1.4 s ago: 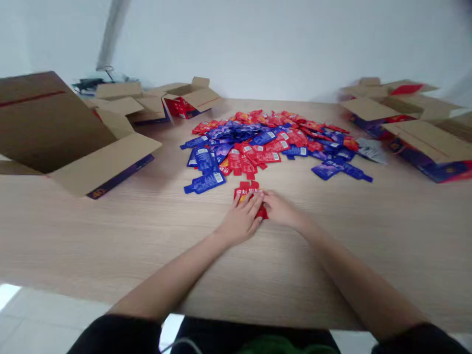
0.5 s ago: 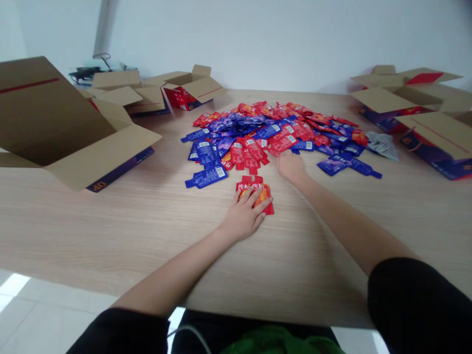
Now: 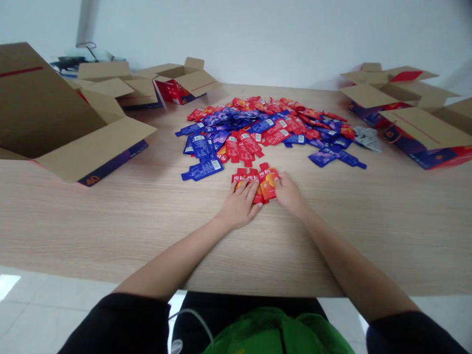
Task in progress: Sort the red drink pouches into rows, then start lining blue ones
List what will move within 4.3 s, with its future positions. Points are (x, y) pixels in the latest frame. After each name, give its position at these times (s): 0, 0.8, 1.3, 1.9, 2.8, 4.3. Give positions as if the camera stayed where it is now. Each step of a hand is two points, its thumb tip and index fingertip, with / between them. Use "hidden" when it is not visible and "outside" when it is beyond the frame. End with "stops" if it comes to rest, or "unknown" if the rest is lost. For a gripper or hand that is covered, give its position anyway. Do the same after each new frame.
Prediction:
red drink pouch: hidden (254, 146) (250, 143) (265, 139) (307, 176) (277, 182)
left hand: (262, 204)/(259, 183) (263, 208)/(267, 189) (269, 217)/(279, 201) (270, 218)/(274, 203) (270, 216)/(274, 202) (285, 212)/(288, 189)
right hand: (275, 179)/(272, 182) (265, 191)/(262, 174) (258, 146)/(254, 138) (272, 141)/(271, 140) (316, 190)/(311, 176) (282, 198)/(271, 186)

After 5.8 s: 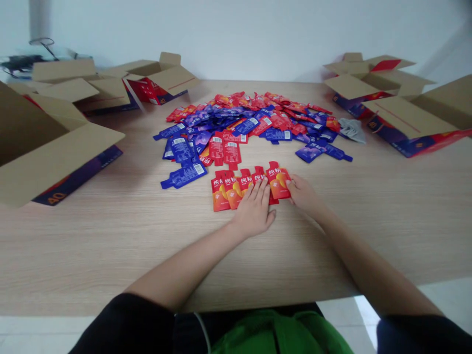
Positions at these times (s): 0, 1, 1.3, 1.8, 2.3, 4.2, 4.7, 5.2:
red drink pouch: hidden hidden hidden (277, 117) (315, 166) (281, 182) stops
red drink pouch: (232, 152) (232, 152) (232, 152) (232, 152) (232, 152) (232, 152) (230, 154) (275, 165)
blue drink pouch: (310, 151) (310, 149) (320, 132) hidden hidden hidden hidden hidden
left hand: (276, 212)/(270, 187) (276, 213)/(280, 195) (276, 213)/(280, 195) (276, 214)/(280, 195) (276, 213)/(280, 196) (294, 205)/(292, 184) unknown

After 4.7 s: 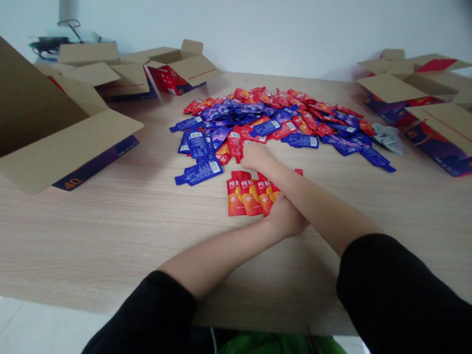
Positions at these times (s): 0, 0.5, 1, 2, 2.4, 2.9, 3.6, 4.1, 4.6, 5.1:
red drink pouch: (249, 152) (296, 170) (359, 193) (317, 194) (320, 187) stops
red drink pouch: hidden hidden hidden (286, 130) (286, 130) (283, 129) (360, 183) (370, 178) (335, 195) (341, 190)

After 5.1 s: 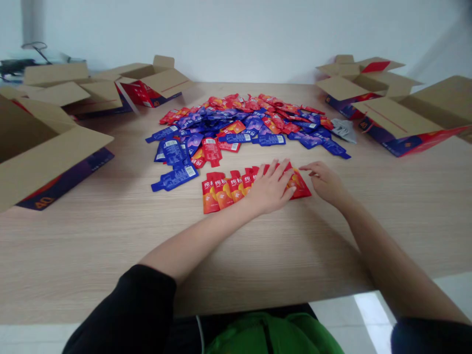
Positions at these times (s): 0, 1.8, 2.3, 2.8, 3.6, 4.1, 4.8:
red drink pouch: hidden (293, 119) (329, 181) (332, 175) (305, 178) (303, 178) (301, 177)
left hand: (295, 190)/(293, 173) (303, 195)/(303, 183) (303, 195)/(303, 183) (302, 194)/(303, 182) (302, 194)/(299, 177) (302, 194)/(304, 182) (301, 195)/(303, 183)
right hand: (310, 177)/(297, 170) (295, 117)/(304, 119) (326, 170)/(321, 168) (338, 194)/(334, 177) (310, 188)/(303, 174) (312, 184)/(299, 176) (269, 130)/(276, 122)

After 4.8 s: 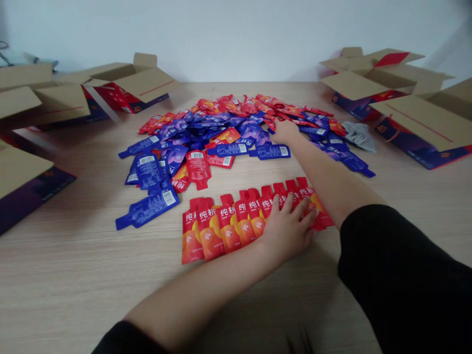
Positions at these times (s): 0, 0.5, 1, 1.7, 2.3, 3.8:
red drink pouch: hidden hidden (373, 197) (376, 202) (323, 197) (318, 198)
left hand: (316, 230)/(317, 210) (316, 230)/(317, 210) (318, 229)/(318, 210) (317, 229)/(319, 210) (318, 229)/(318, 209) (338, 220)/(336, 202)

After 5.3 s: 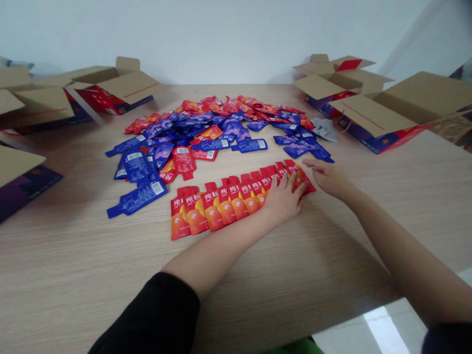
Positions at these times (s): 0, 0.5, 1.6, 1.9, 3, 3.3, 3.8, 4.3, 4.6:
red drink pouch: (179, 217) (179, 217) (179, 217) (179, 217) (178, 212) (182, 209) (183, 206) (178, 199) (182, 200)
red drink pouch: (195, 213) (195, 213) (195, 213) (195, 213) (198, 213) (201, 210) (202, 207) (200, 199) (197, 197)
red drink pouch: (213, 209) (213, 209) (213, 209) (214, 210) (215, 211) (217, 207) (217, 203) (214, 196) (215, 193)
red drink pouch: (226, 205) (226, 205) (226, 205) hidden hidden hidden hidden hidden (226, 192)
red drink pouch: (260, 192) (260, 192) (260, 192) (260, 192) (260, 192) (260, 192) (241, 193) (239, 191) (265, 189)
red drink pouch: (269, 186) (269, 186) (269, 186) (269, 186) (269, 186) (269, 186) (255, 195) (252, 191) (275, 185)
red drink pouch: (277, 182) (277, 182) (277, 182) (277, 182) (277, 182) (277, 182) (266, 193) (265, 191) (284, 182)
blue drink pouch: (140, 198) (140, 198) (131, 202) (129, 193) (142, 171) stops
blue drink pouch: (297, 149) (287, 135) stops
left hand: (303, 200)/(304, 182) (305, 203)/(303, 184) (161, 186)/(170, 172) (172, 181)/(178, 169) (205, 217)/(208, 196) (203, 212)/(204, 189) (203, 206)/(206, 186) (201, 198)/(203, 180) (227, 198)/(232, 178)
right hand: (310, 170)/(297, 160) (276, 139)/(277, 131) (220, 195)/(211, 177) (189, 226)/(179, 197) (206, 219)/(199, 191) (208, 208)/(205, 189) (206, 204)/(207, 185) (207, 198)/(206, 177) (253, 185)/(249, 166)

